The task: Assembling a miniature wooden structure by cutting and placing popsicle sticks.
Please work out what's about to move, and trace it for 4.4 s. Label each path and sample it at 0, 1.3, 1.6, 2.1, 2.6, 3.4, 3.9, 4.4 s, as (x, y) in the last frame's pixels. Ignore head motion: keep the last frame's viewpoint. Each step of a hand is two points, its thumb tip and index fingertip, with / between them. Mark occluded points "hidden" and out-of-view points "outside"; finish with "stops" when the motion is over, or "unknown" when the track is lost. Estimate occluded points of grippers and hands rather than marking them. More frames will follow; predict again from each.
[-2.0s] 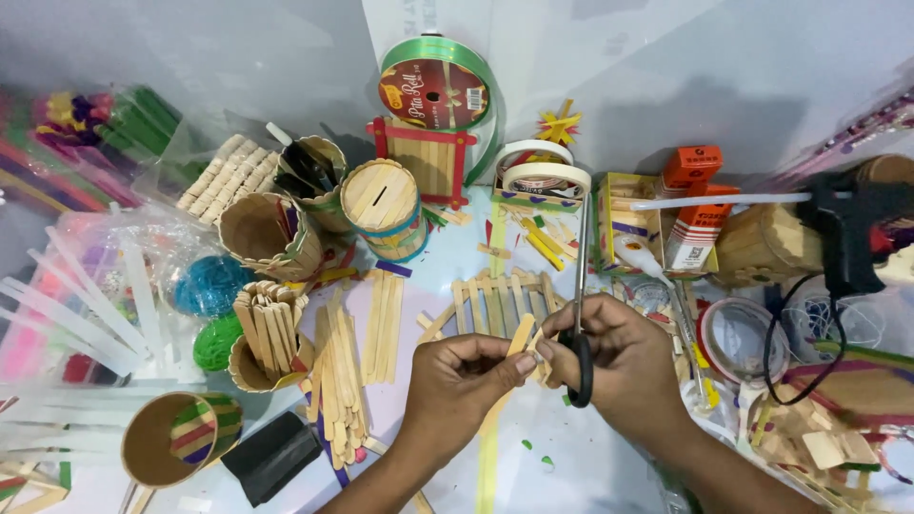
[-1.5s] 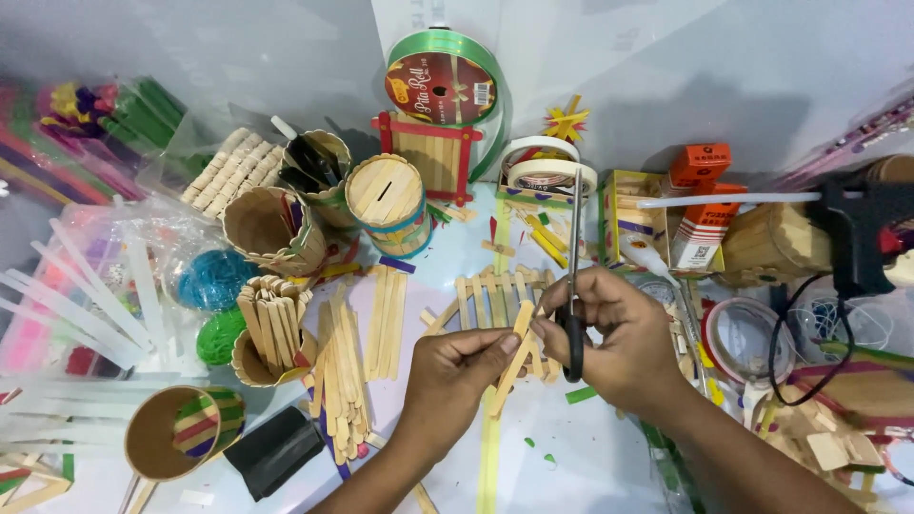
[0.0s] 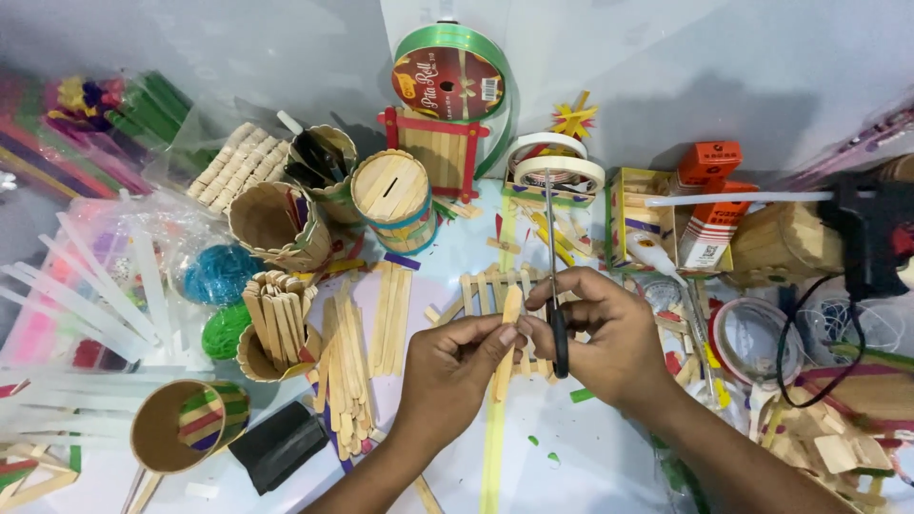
black-handled scissors: (554, 293) (543, 321) (536, 324) (531, 326) (528, 319) (520, 324) (565, 287) (549, 309)
plain wooden popsicle stick: (507, 337) (491, 327) stops
left hand: (513, 332)/(523, 330) (497, 318)/(496, 305) (497, 317)/(497, 303) (500, 318)/(497, 303) (499, 320)/(498, 308) (499, 324)/(497, 310) (502, 324)/(501, 312) (498, 325)/(501, 304)
right hand: (523, 327)/(534, 304) (509, 356)/(528, 314) (507, 354)/(524, 315) (507, 354)/(525, 321) (504, 355)/(515, 334) (501, 361)/(509, 338) (529, 323)/(541, 295) (518, 346)/(536, 316)

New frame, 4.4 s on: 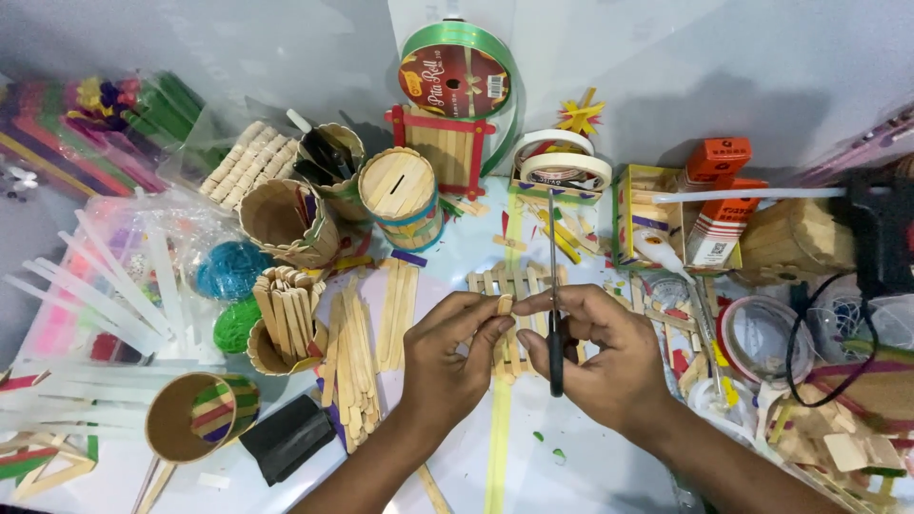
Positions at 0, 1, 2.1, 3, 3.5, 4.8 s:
black-handled scissors: (554, 306) (527, 354) (528, 307) (553, 352) (551, 353) (564, 336)
plain wooden popsicle stick: (503, 326) (500, 328) (508, 324) (511, 353) stops
left hand: (504, 321)/(507, 300) (499, 320)/(502, 304) (509, 325)/(513, 307) (518, 343)/(520, 342) stops
right hand: (523, 342)/(541, 312) (503, 384)/(516, 367) (501, 339)/(515, 324) (536, 394)/(532, 370) (535, 390)/(535, 369) (535, 359)/(540, 348)

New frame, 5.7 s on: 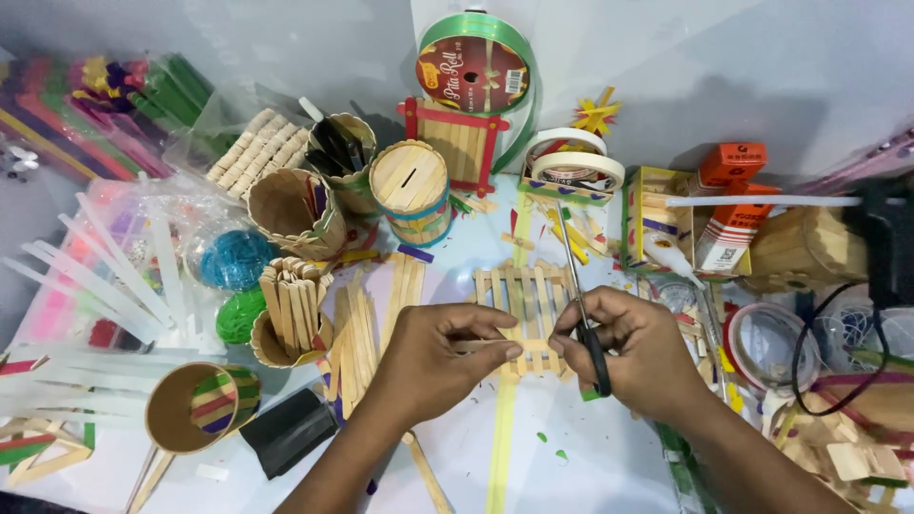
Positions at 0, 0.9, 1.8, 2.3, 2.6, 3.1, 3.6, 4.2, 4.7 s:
black-handled scissors: (584, 317) (594, 325) (579, 327) (545, 363) (541, 366) (541, 366) (541, 364) (542, 362) (538, 356)
plain wooden popsicle stick: (503, 347) (498, 305) (503, 298) (469, 277) (470, 279) stops
left hand: (519, 347)/(515, 324) (501, 307)/(494, 310) (516, 322)/(509, 317) (485, 300)/(477, 300) (488, 301)/(480, 301) (488, 303)/(481, 301) (487, 301)/(480, 299) (487, 303)/(480, 301) (476, 303)/(475, 306)
right hand: (554, 344)/(563, 333) (547, 344)/(567, 342) (538, 352)/(553, 345) (532, 408)/(536, 391) (529, 412)/(532, 395) (524, 407)/(536, 394) (523, 402)/(541, 392) (520, 401)/(543, 389) (520, 395)/(540, 376)

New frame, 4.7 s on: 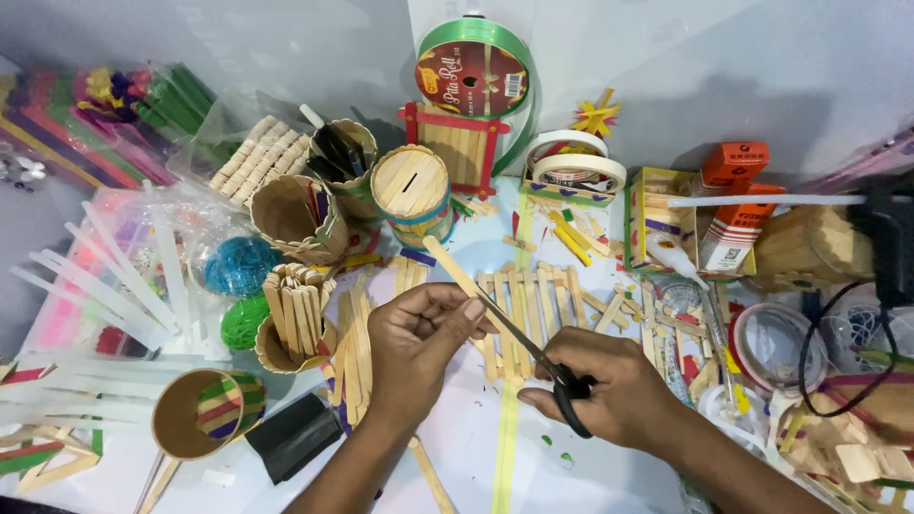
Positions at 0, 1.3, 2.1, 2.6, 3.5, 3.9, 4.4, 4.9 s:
plain wooden popsicle stick: (470, 288) (492, 312) (503, 319) (506, 324) (520, 335) (522, 337) (526, 342) (530, 346)
left hand: (478, 307)/(477, 309) (493, 316)/(492, 324) (502, 324)/(498, 331) (508, 328)/(500, 333) (524, 341)/(516, 345) (525, 341)/(516, 345) (528, 344)/(521, 349) (532, 346)/(523, 350)
right hand: (524, 398)/(543, 378) (525, 392)/(555, 372) (526, 395)/(544, 358) (527, 396)/(546, 362) (529, 395)/(545, 351) (528, 394)/(548, 351) (526, 400)/(553, 355) (527, 376)/(562, 365)

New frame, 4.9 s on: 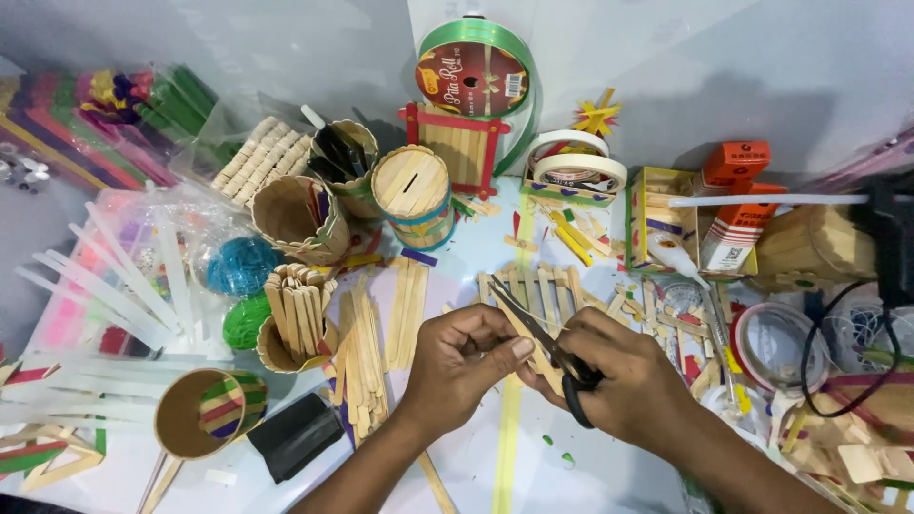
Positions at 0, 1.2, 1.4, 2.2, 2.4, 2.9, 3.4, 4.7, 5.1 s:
black-handled scissors: (556, 351) (557, 347) (559, 348) (564, 347) (584, 333) (582, 464) (493, 483) (493, 457) (493, 457)
plain wooden popsicle stick: (530, 346) (533, 350) (534, 350) (545, 360) (536, 351) (445, 289) (459, 296) (497, 318) (517, 317)
left hand: (532, 346)/(523, 349) (535, 354)/(529, 356) (535, 355)/(527, 358) (549, 367)/(541, 373) (540, 354)/(529, 363) (452, 292)/(445, 306) (465, 299)/(455, 317) (504, 320)/(487, 333) (524, 333)/(523, 339)
right hand: (527, 376)/(562, 365) (565, 357)/(564, 357) (567, 359)/(570, 363) (575, 355)/(577, 366) (549, 367)/(573, 348) (614, 499)/(585, 469) (501, 510)/(511, 473) (512, 353)/(532, 355) (536, 354)/(527, 359)

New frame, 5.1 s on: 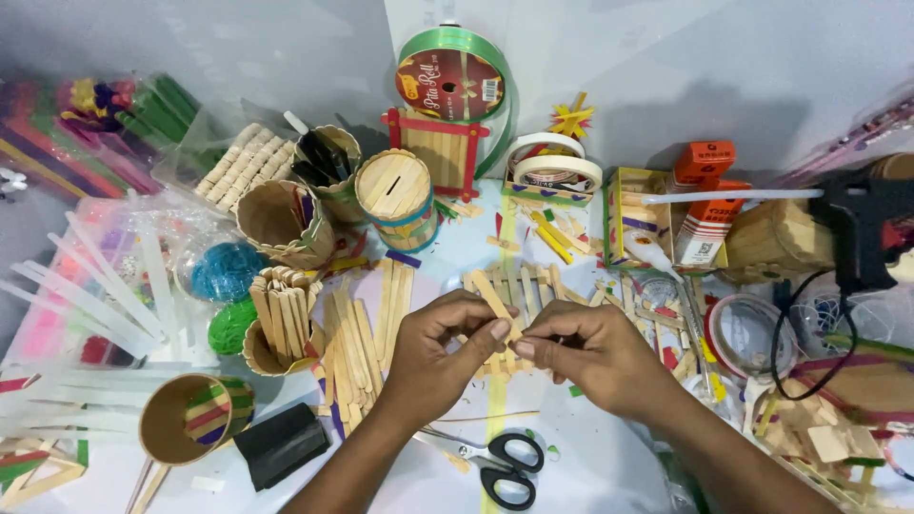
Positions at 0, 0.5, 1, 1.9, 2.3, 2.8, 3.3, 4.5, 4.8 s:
plain wooden popsicle stick: (500, 313) (504, 308) (554, 313) (554, 340) (555, 343) (558, 346) (557, 343) (551, 337) (554, 330)
trimmed wooden popsicle stick: (490, 321) (481, 310) (478, 321) (483, 313) (487, 328) (499, 348) (501, 339) (452, 298) (451, 289)
left hand: (506, 328)/(505, 334) (507, 323)/(495, 331) (488, 320)/(486, 335) (478, 317)/(488, 335) (492, 340)/(503, 338) (503, 350)/(519, 349) (503, 350)/(507, 357) (453, 301)/(473, 278) (458, 303)/(469, 302)
right hand: (518, 348)/(511, 354) (520, 345)/(531, 349) (567, 339)/(555, 328) (576, 353)/(564, 349) stops

